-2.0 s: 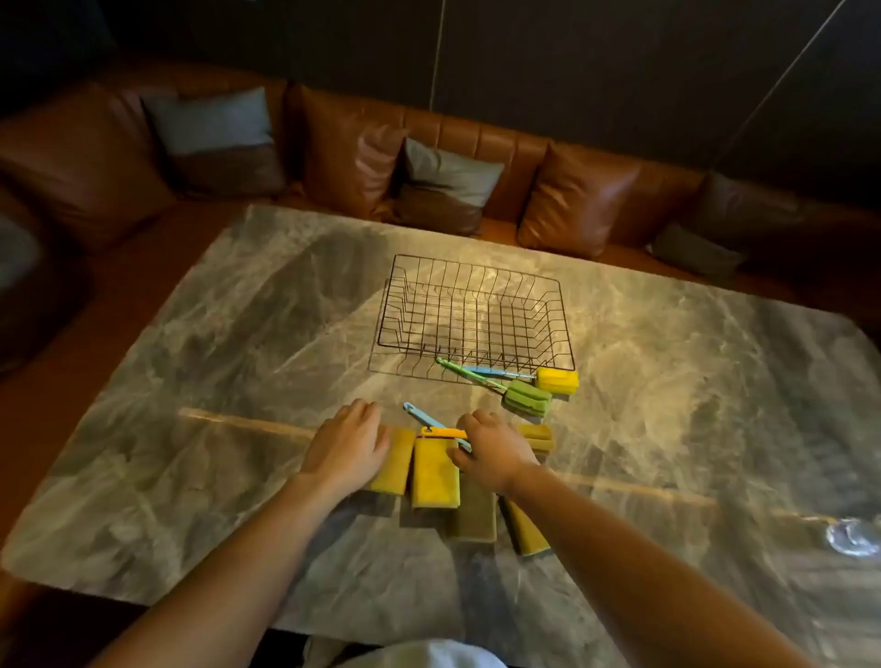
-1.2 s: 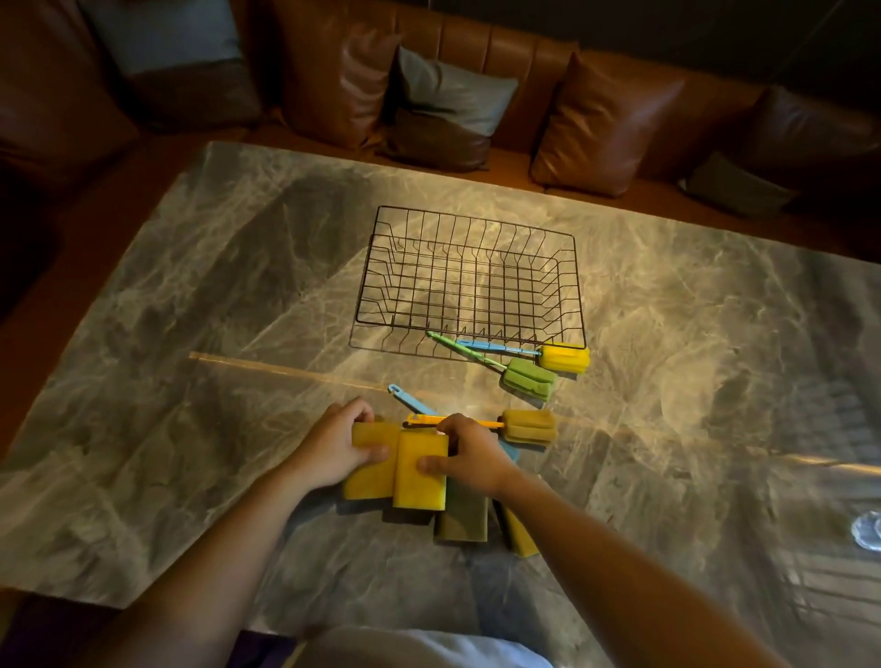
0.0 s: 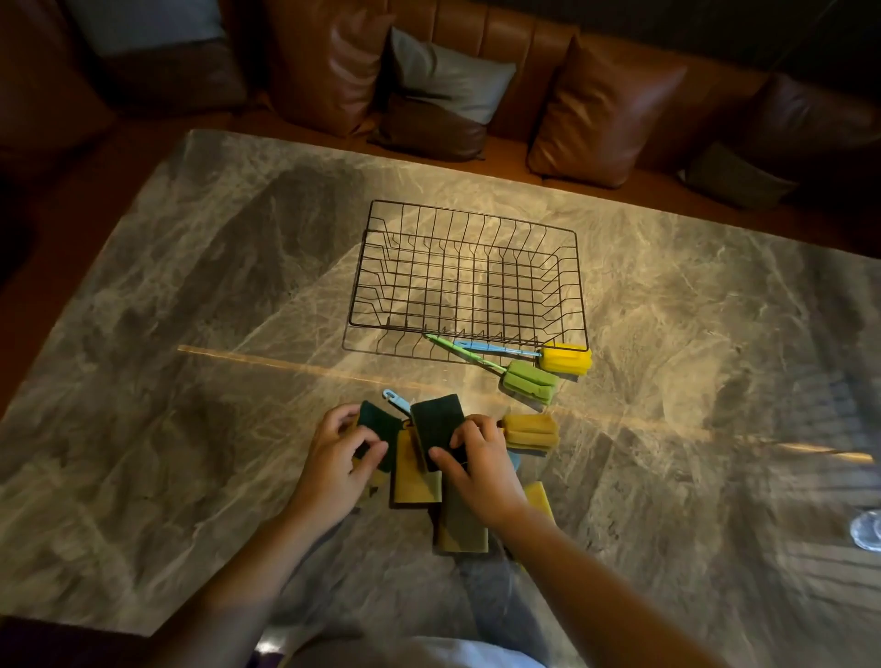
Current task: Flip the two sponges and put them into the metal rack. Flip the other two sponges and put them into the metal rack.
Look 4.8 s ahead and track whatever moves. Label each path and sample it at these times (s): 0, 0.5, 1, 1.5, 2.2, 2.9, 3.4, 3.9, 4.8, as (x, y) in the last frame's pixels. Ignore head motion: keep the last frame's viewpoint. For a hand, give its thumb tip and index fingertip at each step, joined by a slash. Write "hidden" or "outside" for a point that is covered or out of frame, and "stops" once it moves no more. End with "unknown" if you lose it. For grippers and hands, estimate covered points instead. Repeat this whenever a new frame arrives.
yellow and green sponge: (379, 432) (358, 437) (408, 310) (431, 262) (408, 256) stops
yellow and green sponge: (439, 430) (441, 434) (484, 317) (484, 264) (462, 264) (442, 260) stops
yellow and green sponge: (370, 482) (370, 482) (370, 482) (370, 482) (370, 482) (370, 482) (370, 482) (335, 454) (374, 441)
yellow and green sponge: (414, 472) (414, 472) (414, 472) (414, 472) (414, 472) (414, 472) (414, 472) (412, 478) (425, 440)
left hand: (385, 452)/(380, 448) (357, 438)/(335, 410) (398, 302)/(389, 288) (425, 253)/(418, 249) (399, 275)/(375, 245) (396, 280)/(375, 250) (363, 300)/(343, 274) (355, 463)/(331, 418) (369, 484)/(381, 453)
right hand: (433, 451)/(451, 444) (444, 445)/(463, 402) (498, 326)/(509, 295) (494, 265)/(503, 251) (473, 268)/(481, 252) (455, 263)/(464, 249) (464, 301)/(467, 291) (406, 488)/(430, 440) (412, 492)/(428, 456)

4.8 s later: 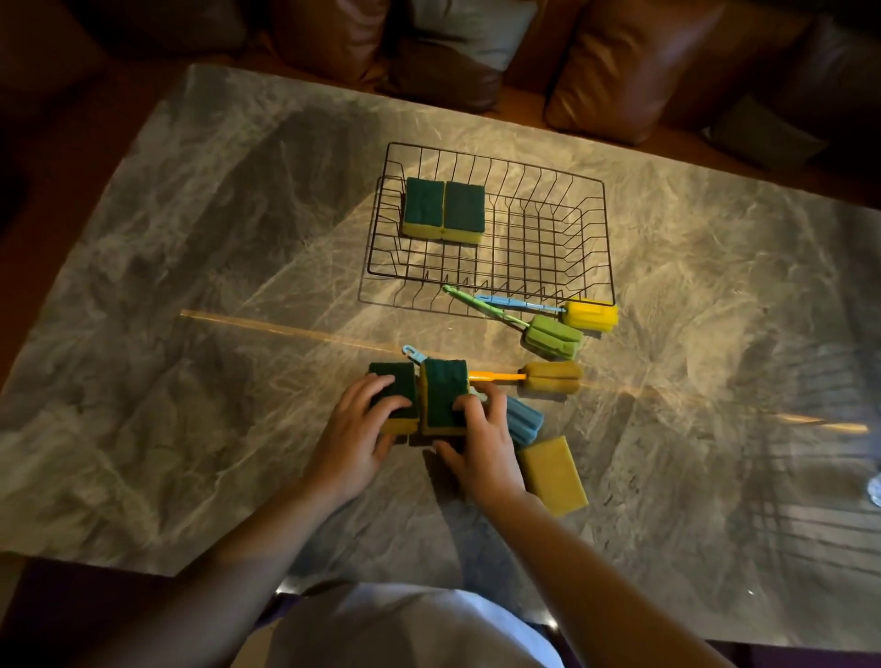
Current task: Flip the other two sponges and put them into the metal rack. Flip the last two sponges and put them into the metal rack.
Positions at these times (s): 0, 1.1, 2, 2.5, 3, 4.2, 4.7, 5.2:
yellow and green sponge: (394, 395) (409, 352) (511, 220) (507, 219) stops
yellow and green sponge: (445, 395) (489, 359) (548, 221) (542, 223) stops
left hand: (392, 436)/(404, 405) (400, 354)/(390, 325) (509, 211)/(503, 191) (504, 213)/(495, 182) (492, 220)/(500, 195) (506, 239)/(497, 195) (513, 319)/(503, 279) (500, 498)/(471, 447)
right hand: (436, 443)/(453, 408) (507, 371)/(526, 326) (567, 218)/(579, 183) (559, 226)/(573, 192) (551, 231)/(563, 201) (521, 237)/(546, 209) (574, 318)/(587, 299) (543, 483)/(567, 472)

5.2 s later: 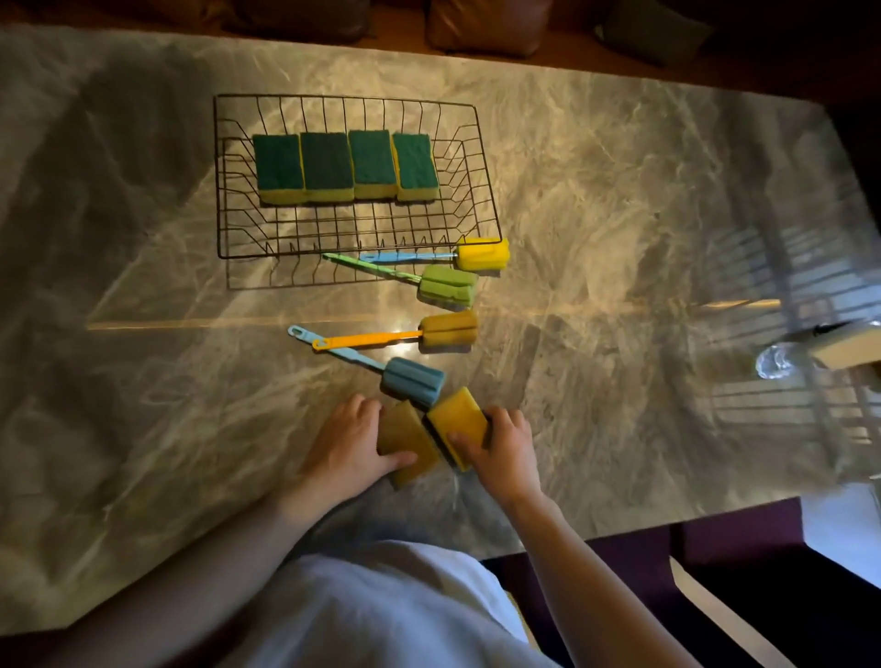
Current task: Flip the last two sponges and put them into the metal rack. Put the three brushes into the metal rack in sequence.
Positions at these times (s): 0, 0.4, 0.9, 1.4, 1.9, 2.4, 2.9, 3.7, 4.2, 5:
yellow and green sponge: (406, 441) (379, 420) (367, 424) (371, 424) (351, 399) (293, 212) (273, 136) (269, 138) stops
yellow and green sponge: (458, 426) (462, 412) (449, 427) (448, 434) (433, 408) (390, 221) (342, 136) (316, 138) stops
left hand: (415, 458)/(383, 414) (394, 413)/(371, 393) (378, 464)/(372, 447) (374, 422)/(352, 396) (345, 401)/(330, 376) (285, 215)/(263, 190) (260, 130)/(245, 111) (288, 174)/(267, 125) (287, 175)/(262, 122) (421, 371)/(417, 343)
right hand: (453, 434)/(479, 416) (466, 430)/(485, 421) (430, 442)/(466, 414) (455, 429)/(475, 405) (451, 406)/(458, 384) (406, 219)/(415, 202) (355, 126)/(370, 123) (313, 152)/(326, 117) (312, 146)/(329, 114) (466, 309)/(467, 298)

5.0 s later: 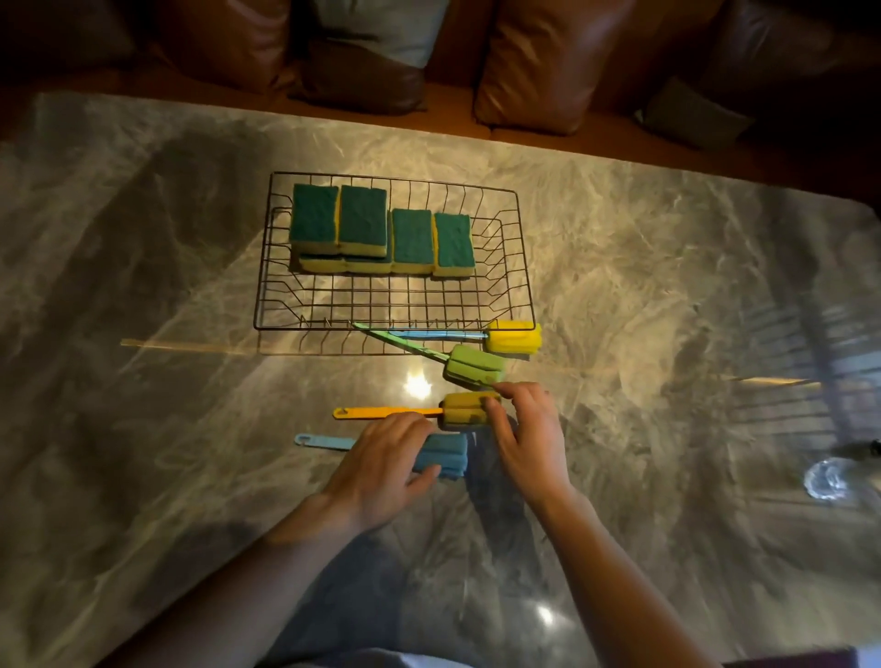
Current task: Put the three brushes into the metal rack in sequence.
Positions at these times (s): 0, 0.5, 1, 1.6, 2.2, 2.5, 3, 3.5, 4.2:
orange-handled sponge brush: (421, 412) (421, 412) (410, 404) (388, 382) (411, 290) (416, 295) (435, 297) (435, 298) (435, 290)
green sponge brush: (435, 354) (435, 354) (434, 355) (473, 363) (440, 274) (434, 275) (429, 277) stops
left hand: (440, 465)/(438, 433) (481, 427)/(477, 391) (461, 412)/(466, 386) (437, 377)/(445, 345) (460, 286)/(464, 265) (462, 293)/(465, 277) (477, 304)/(472, 289) (475, 306)/(441, 278) (464, 314)/(442, 281)
right hand: (493, 403)/(494, 390) (505, 379)/(506, 365) (473, 377)/(479, 351) (504, 368)/(502, 354) (483, 281)/(483, 266) (480, 282)/(479, 268) (482, 284)/(479, 271) (480, 303)/(480, 276) (502, 301)/(508, 277)

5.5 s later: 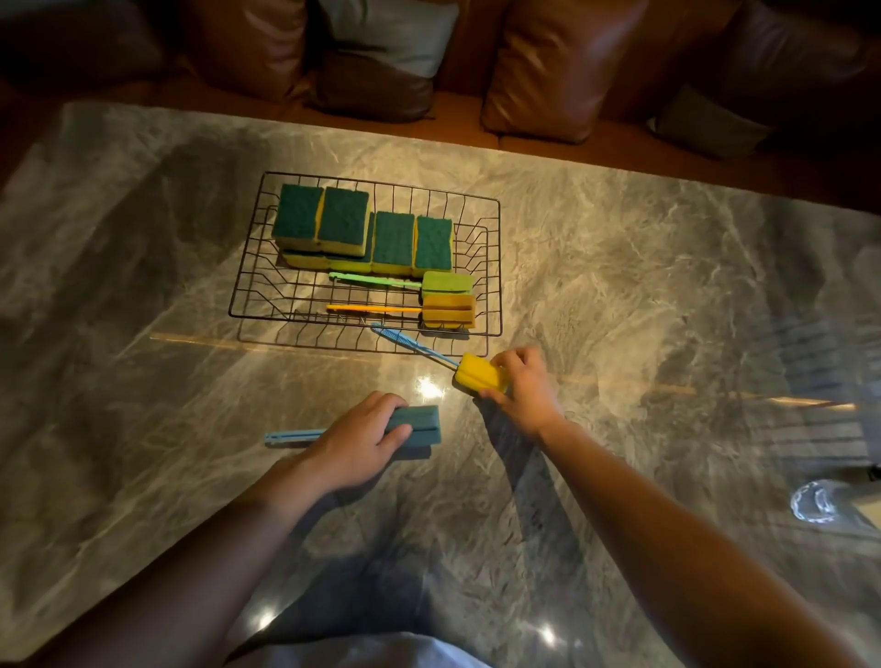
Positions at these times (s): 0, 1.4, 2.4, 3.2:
blue sponge brush: (358, 431) (408, 309) stops
yellow sponge brush with blue handle: (446, 361) (422, 277) (413, 276) (412, 278)
left hand: (409, 427)/(409, 411) (456, 304)/(455, 291) (456, 305)/(445, 290) (453, 302)/(446, 260)
right hand: (482, 394)/(493, 364) (462, 274)/(472, 263) (467, 280)/(460, 269) (466, 297)/(465, 263)

